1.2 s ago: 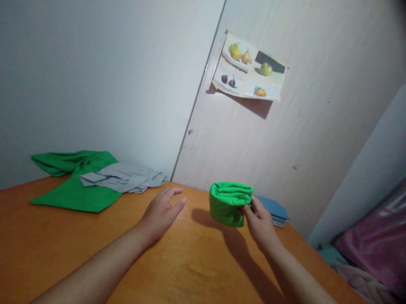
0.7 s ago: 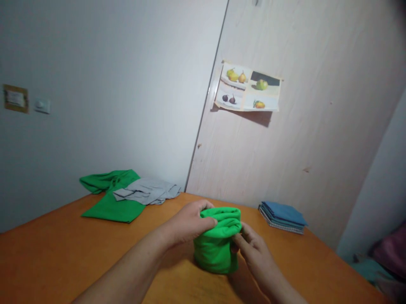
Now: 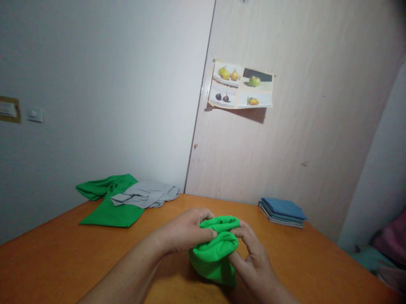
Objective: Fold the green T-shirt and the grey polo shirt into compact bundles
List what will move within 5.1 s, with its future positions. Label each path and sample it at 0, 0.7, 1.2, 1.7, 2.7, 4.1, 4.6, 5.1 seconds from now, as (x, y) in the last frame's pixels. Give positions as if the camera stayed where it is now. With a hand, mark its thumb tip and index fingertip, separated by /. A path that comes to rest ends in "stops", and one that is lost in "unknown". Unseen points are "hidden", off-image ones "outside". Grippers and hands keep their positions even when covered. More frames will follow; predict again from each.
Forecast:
folded green T-shirt: (216, 250) (220, 250) (221, 253) (226, 252) (226, 261) (231, 231) (240, 268) (242, 270)
left hand: (213, 236)/(216, 232) (215, 227)/(219, 227) (218, 232)/(221, 232) (214, 253)/(217, 229) (244, 275)/(235, 226) (205, 237)/(212, 231) (217, 295)/(220, 272) (210, 225)/(204, 234)
right hand: (227, 246)/(225, 240) (235, 241)/(230, 232) (235, 238)/(232, 218) (243, 235)/(238, 221) (235, 250)/(232, 232) (256, 246)/(249, 232) outside/(261, 283) (284, 267)/(276, 258)

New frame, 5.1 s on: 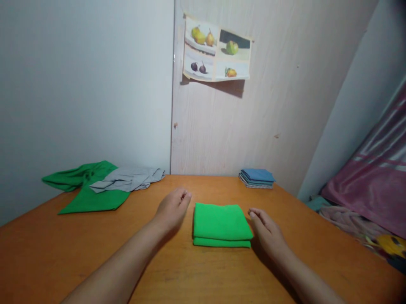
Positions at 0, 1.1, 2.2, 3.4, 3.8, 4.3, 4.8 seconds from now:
left hand: (192, 195)/(187, 204) (209, 252)/(213, 216) (216, 225)/(214, 210) (213, 223)/(214, 214) (204, 214)/(209, 214) (192, 207)/(196, 208) (196, 209)/(199, 210)
right hand: (252, 215)/(247, 212) (232, 249)/(219, 233) (222, 215)/(226, 207) unknown

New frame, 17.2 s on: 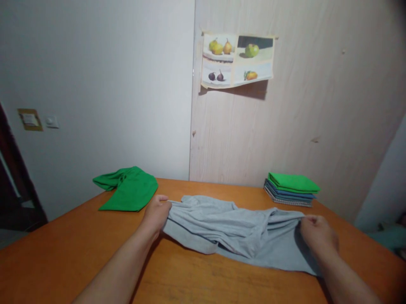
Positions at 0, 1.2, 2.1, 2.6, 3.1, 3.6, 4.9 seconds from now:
grey polo shirt: (238, 232) (226, 239) (238, 248) (238, 254) (223, 245) (223, 245) (226, 249)
left hand: (170, 204)/(169, 199) (173, 196)/(176, 192) (184, 214)/(180, 216) (183, 218)/(180, 219) (179, 194)/(174, 189) (198, 237)/(196, 228) (211, 229)/(205, 236)
right hand: (301, 218)/(300, 219) (272, 227)/(275, 237) (262, 222)/(266, 229) (282, 223)/(291, 236) (267, 204)/(266, 196) (259, 224)/(258, 228) (231, 265)/(237, 270)

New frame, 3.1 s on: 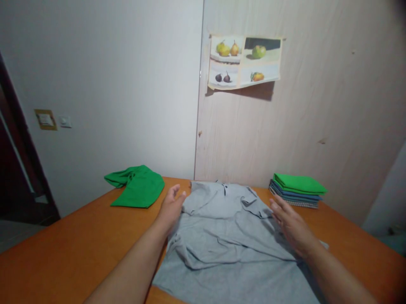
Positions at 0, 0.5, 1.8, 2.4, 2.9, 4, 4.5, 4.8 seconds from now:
grey polo shirt: (232, 241) (232, 241) (234, 245) (229, 254) (229, 278) (225, 284) (227, 277) (223, 288)
left hand: (187, 192)/(182, 187) (205, 233)/(203, 225) (219, 226)/(213, 232) outside outside outside (200, 287)/(197, 275) (199, 293)/(192, 286)
right hand: (273, 204)/(272, 196) (264, 223)/(264, 227) (238, 261)/(243, 266) (244, 285)/(252, 295) (278, 278)/(283, 294) outside outside/(280, 285) unknown

